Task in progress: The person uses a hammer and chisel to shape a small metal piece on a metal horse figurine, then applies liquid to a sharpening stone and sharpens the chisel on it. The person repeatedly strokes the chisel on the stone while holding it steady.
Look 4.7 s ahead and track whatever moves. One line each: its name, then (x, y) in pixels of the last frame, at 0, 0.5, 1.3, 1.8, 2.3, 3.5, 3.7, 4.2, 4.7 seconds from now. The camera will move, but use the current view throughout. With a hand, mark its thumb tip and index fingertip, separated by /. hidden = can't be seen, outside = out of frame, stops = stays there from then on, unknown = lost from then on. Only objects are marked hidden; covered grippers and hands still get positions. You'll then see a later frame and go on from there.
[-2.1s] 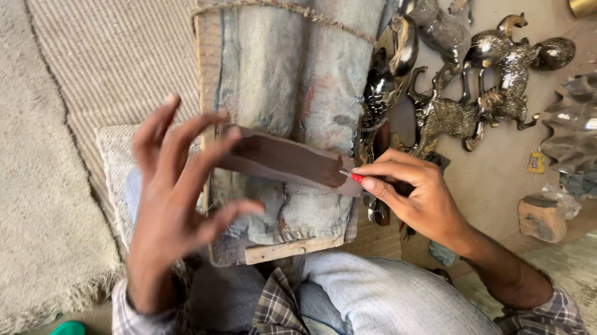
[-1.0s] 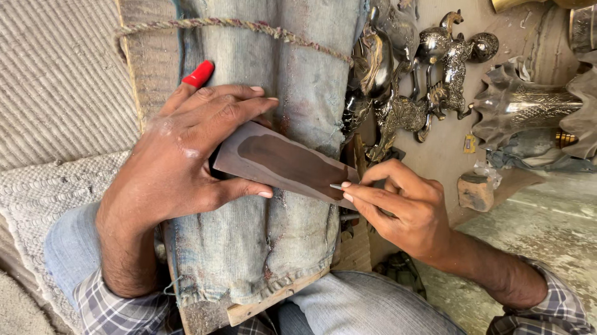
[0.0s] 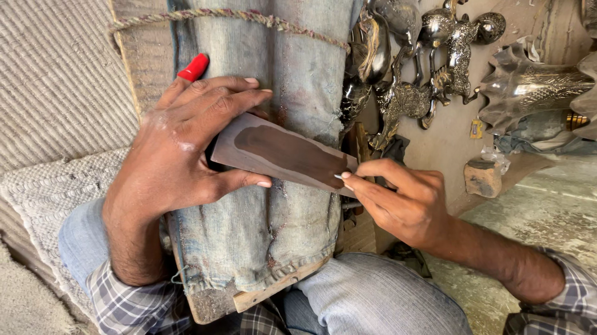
small red-handled chisel: (358, 181) (356, 197) (349, 173) (363, 177) (374, 184) (298, 143) (374, 185) stops
left hand: (265, 197)/(265, 101) (269, 206)/(268, 122) (271, 195)/(268, 101) (271, 192)/(267, 97) (271, 192)/(266, 98) stops
right hand: (353, 188)/(347, 177) (338, 194)/(334, 189) (337, 176)/(325, 170) (346, 177)/(332, 171) (351, 181)/(336, 175) (296, 158)/(282, 149) (361, 185)/(340, 177) (363, 185)/(344, 178) (355, 183)/(340, 175)

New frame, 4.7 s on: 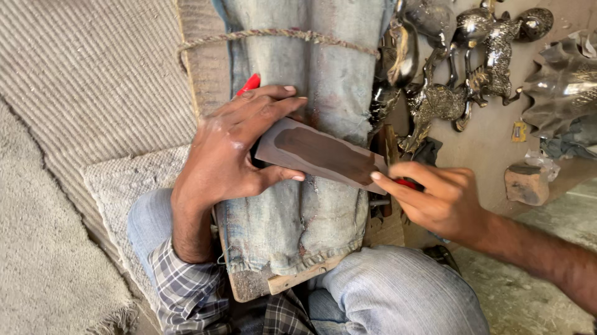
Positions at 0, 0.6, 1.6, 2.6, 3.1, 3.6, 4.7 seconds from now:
small red-handled chisel: (403, 183) (355, 157) (340, 149) (323, 142) (313, 135) (313, 136) (368, 162)
right hand: (382, 182)/(368, 175) (349, 161)/(330, 155) (334, 153)/(321, 148) (330, 149)/(315, 145) (315, 148)/(307, 138) (318, 145)/(306, 137) (356, 164)/(339, 157)

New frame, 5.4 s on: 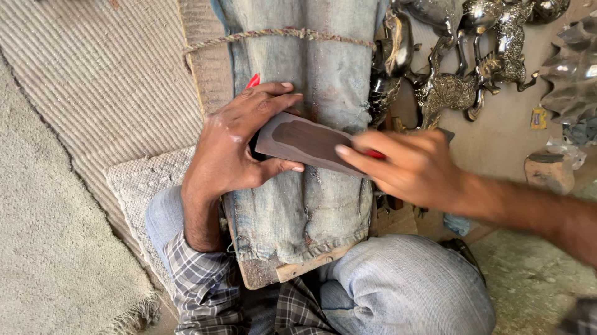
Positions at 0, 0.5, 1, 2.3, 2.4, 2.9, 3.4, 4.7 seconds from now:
small red-handled chisel: (371, 154) (355, 143) (334, 133) (402, 164) (364, 144) (351, 138) (336, 130) (343, 193)
left hand: (303, 175)/(296, 99) (304, 176)/(296, 97) (301, 176)/(295, 97) (303, 174)/(295, 97) (303, 174)/(296, 96) (302, 176)/(295, 96) (302, 174)/(297, 97) (335, 196)/(330, 176)
right hand: (358, 155)/(339, 150) (345, 147)/(330, 142) (324, 140)/(314, 132) (388, 164)/(368, 158) (349, 151)/(336, 143) (338, 145)/(326, 138) (332, 140)/(323, 130) (350, 184)/(335, 181)

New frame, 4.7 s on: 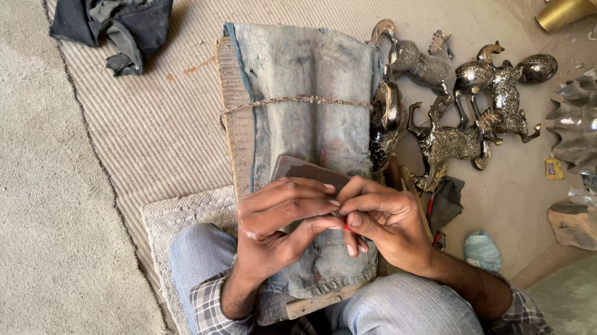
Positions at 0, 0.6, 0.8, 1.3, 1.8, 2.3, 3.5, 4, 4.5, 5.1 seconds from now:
small red-handled chisel: (346, 224) (340, 213) (344, 215) (387, 209) (399, 207) (395, 206) hidden hidden hidden hidden
left hand: (338, 225)/(333, 208) (339, 222)/(331, 203) (337, 218)/(331, 201) (307, 211)/(298, 151) (307, 213)/(296, 155) stops
right hand: (353, 218)/(340, 215) (349, 217)/(342, 209) (344, 220)/(343, 204) (375, 214)/(365, 205) (385, 211)/(377, 203) (386, 211)/(379, 205) (360, 195)/(348, 189) (351, 183)/(334, 179) (344, 178)/(330, 178) (375, 200)/(361, 195)

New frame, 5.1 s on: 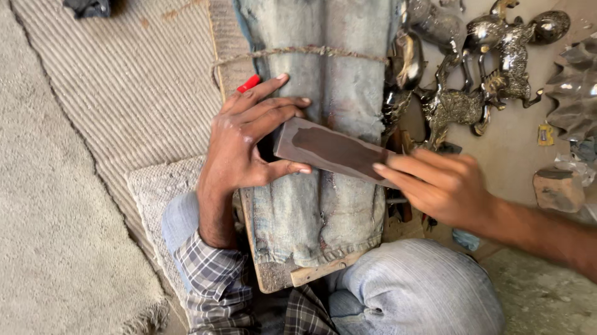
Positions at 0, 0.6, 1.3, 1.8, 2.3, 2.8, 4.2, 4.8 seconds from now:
right hand: (383, 168)/(370, 163) (374, 164)/(364, 163) (357, 151)/(344, 147) (370, 162)/(358, 158) (383, 167)/(372, 165) (387, 168)/(377, 167) (380, 168)/(368, 166) (385, 167)/(371, 167)

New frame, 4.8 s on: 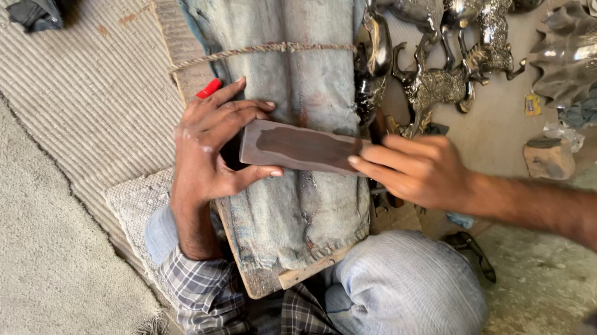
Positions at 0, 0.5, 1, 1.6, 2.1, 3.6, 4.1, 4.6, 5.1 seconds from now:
right hand: (366, 159)/(351, 161) (345, 152)/(332, 152) (323, 148)/(315, 144) (302, 136)/(294, 132) (310, 138)/(304, 135) (367, 156)/(348, 156) (374, 161)/(361, 160) (372, 161)/(359, 163) (361, 160)/(351, 161)

